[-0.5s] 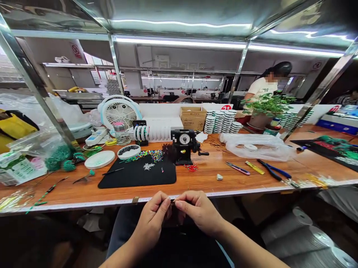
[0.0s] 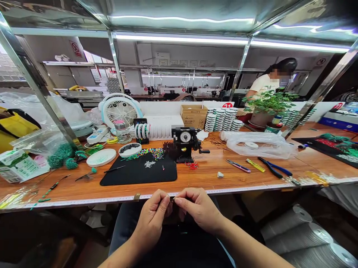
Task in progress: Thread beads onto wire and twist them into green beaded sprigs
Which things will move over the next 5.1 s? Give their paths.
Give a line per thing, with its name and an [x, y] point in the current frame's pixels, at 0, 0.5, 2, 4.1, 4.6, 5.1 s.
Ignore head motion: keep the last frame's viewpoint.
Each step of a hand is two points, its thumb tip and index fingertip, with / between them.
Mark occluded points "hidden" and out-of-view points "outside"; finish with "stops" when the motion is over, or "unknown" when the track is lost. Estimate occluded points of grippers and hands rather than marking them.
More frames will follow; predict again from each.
blue-handled pliers: [274, 167] [274, 167] [274, 167] [274, 167] [269, 161] [266, 160]
dark cord with green beaded end: [172, 199] [173, 199] [170, 219] [183, 201] [179, 193] [176, 184]
left hand: [169, 198]/[169, 210] [171, 199]/[171, 209] [134, 190]/[138, 192] unknown
right hand: [176, 200]/[174, 209] [177, 201]/[175, 212] [167, 218]/[171, 224] [182, 209]/[179, 210] [272, 165]/[278, 162] [266, 164]/[263, 171]

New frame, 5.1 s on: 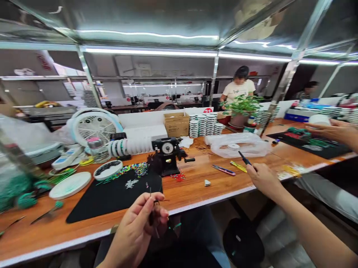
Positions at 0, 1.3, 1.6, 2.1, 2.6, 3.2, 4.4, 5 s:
blue-handled pliers: [247, 162] [161, 222] [160, 223] [166, 237] [170, 237] [167, 231] [172, 238] [231, 183]
dark cord with green beaded end: [156, 210] [140, 222] [139, 223] [141, 228] [140, 232] [144, 230] [148, 234] [174, 197]
left hand: [156, 198]/[161, 197] [142, 206]/[141, 216] [142, 208]/[141, 218] [139, 215]/[139, 229] [138, 218]/[136, 235] [143, 218]/[141, 235] [146, 224]/[143, 237] unknown
right hand: [247, 167]/[246, 173] [163, 234]/[167, 248] [163, 234]/[162, 249] [169, 249]/[179, 259] [175, 252]/[183, 259] [171, 241]/[173, 247] [173, 255]/[187, 260] [229, 190]/[231, 197]

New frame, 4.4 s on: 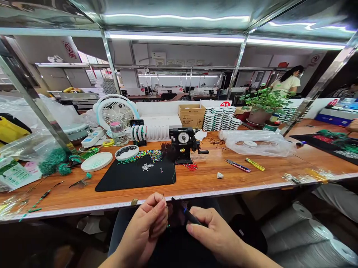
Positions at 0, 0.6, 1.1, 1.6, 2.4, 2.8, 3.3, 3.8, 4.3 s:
blue-handled pliers: [189, 215] [239, 179] [282, 166] [269, 163] stops
purple thread snips: [239, 166] [239, 166] [239, 166] [221, 160] [219, 158] [229, 157] [235, 164] stops
yellow lighter: [255, 165] [255, 165] [255, 165] [255, 165] [255, 165] [255, 165] [238, 151] [224, 152] [224, 152]
dark cord with green beaded end: [167, 208] [191, 181] [207, 163] [207, 166] [214, 164] [213, 166] [218, 161] [221, 158] [222, 158]
right hand: [189, 229]/[202, 236] [245, 183]/[246, 191] [250, 158]/[256, 158] [229, 158]/[221, 164] [224, 155]/[221, 167] [231, 156]/[232, 159] [236, 153]/[234, 154] [228, 144]/[220, 153] [226, 146]/[220, 153]

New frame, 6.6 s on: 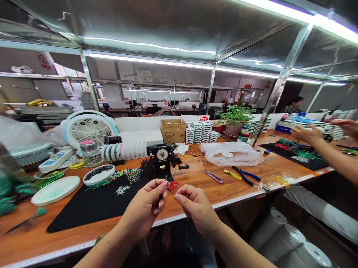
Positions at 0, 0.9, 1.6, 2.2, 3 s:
dark cord with green beaded end: [172, 191] [143, 221] [143, 224] [143, 233] [145, 257]
left hand: [169, 183]/[168, 188] [136, 224]/[141, 219] [121, 247]/[131, 232] [92, 197]/[97, 195] [121, 239]/[121, 257]
right hand: [176, 194]/[178, 200] [150, 219]/[151, 228] [149, 220]/[152, 230] [147, 226]/[150, 238] [146, 259]/[152, 264]

